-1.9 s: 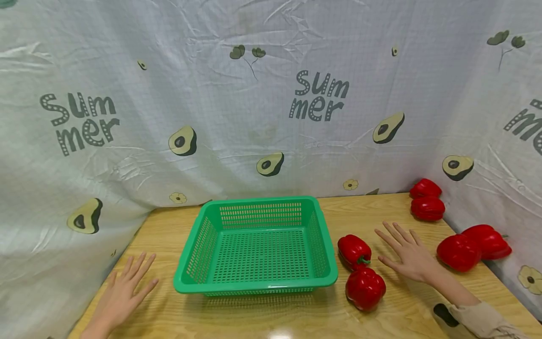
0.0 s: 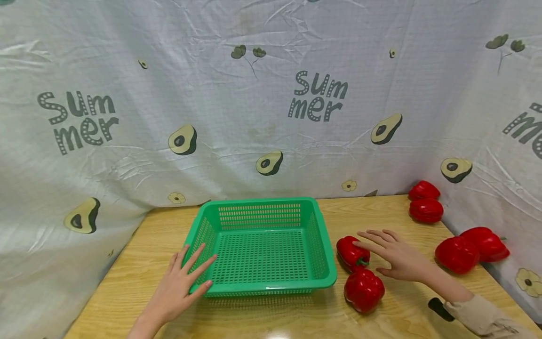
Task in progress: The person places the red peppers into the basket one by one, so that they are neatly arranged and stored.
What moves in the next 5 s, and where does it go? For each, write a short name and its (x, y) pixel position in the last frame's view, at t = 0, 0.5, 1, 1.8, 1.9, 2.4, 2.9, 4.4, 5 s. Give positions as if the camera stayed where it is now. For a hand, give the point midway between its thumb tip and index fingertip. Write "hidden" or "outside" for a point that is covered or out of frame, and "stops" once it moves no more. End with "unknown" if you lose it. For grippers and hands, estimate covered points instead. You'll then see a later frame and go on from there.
red bell pepper: (352, 252) (352, 252) (352, 253) (356, 251) (357, 251) (358, 238) (352, 229) (318, 205) (302, 211)
right hand: (362, 258) (355, 259) (350, 258) (347, 258) (351, 256) (353, 244) (347, 232) (311, 207) (295, 210)

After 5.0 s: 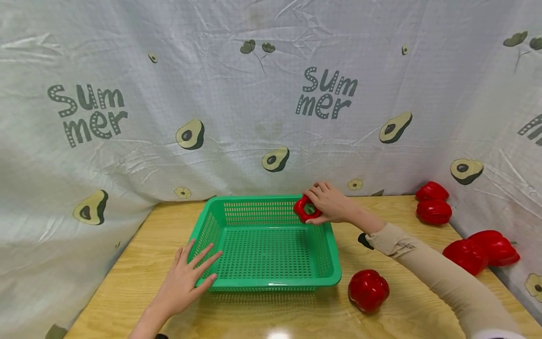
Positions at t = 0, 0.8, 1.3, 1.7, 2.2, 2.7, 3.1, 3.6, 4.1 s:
red bell pepper: (308, 209) (302, 218) stops
right hand: (301, 208) (296, 219) (294, 222) (292, 221) (293, 223) (304, 221) (312, 225) (336, 239) (355, 275)

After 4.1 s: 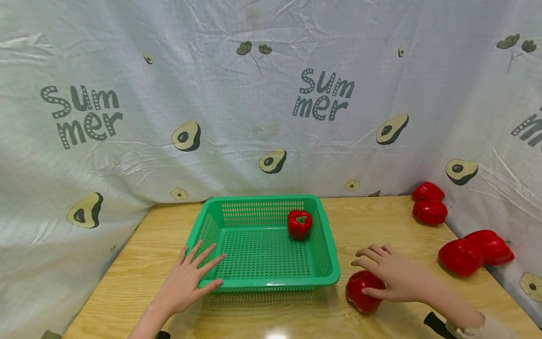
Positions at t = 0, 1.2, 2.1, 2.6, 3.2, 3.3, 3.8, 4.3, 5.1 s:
red bell pepper: (365, 291) (365, 291) (371, 285) (371, 280) (363, 267) (364, 262) (359, 244) (353, 237) (322, 231)
right hand: (352, 278) (359, 297) (359, 290) (357, 287) (360, 274) (360, 269) (349, 249) (341, 243) (313, 237)

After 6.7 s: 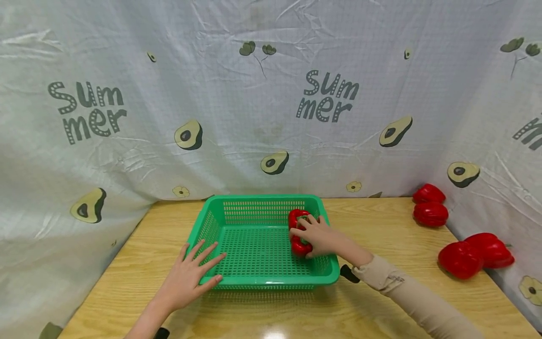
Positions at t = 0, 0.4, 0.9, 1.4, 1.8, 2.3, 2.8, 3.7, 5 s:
red bell pepper: (460, 260) (460, 260) (460, 260) (460, 260) (460, 260) (460, 260) (460, 260) (461, 260) (439, 251)
right hand: (295, 248) (292, 250) (301, 236) (319, 239) (340, 247) (399, 244) (438, 247) (456, 255) (421, 251)

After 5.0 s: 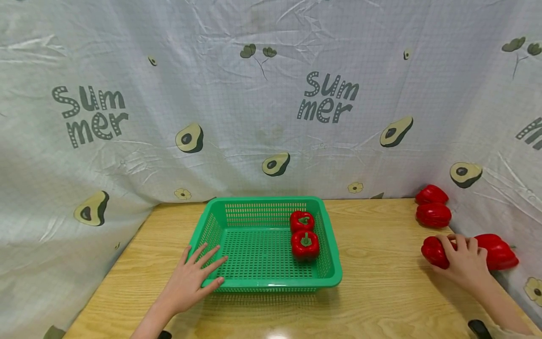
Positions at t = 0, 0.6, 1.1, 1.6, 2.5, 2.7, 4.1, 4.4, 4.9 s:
red bell pepper: (442, 251) (410, 240) (383, 229) (367, 219) (324, 213) (315, 212) (279, 211) (279, 216) (278, 220)
right hand: (424, 251) (397, 240) (373, 233) (357, 223) (313, 213) (304, 213) (268, 210) (269, 217) (268, 220)

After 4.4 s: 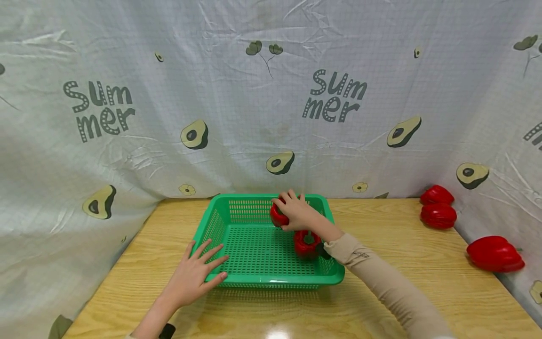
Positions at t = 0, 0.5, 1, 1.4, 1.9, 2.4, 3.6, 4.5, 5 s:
right hand: (272, 214) (272, 217) (271, 218) (271, 223) (271, 224) (270, 223) (306, 227) (351, 240) (388, 246)

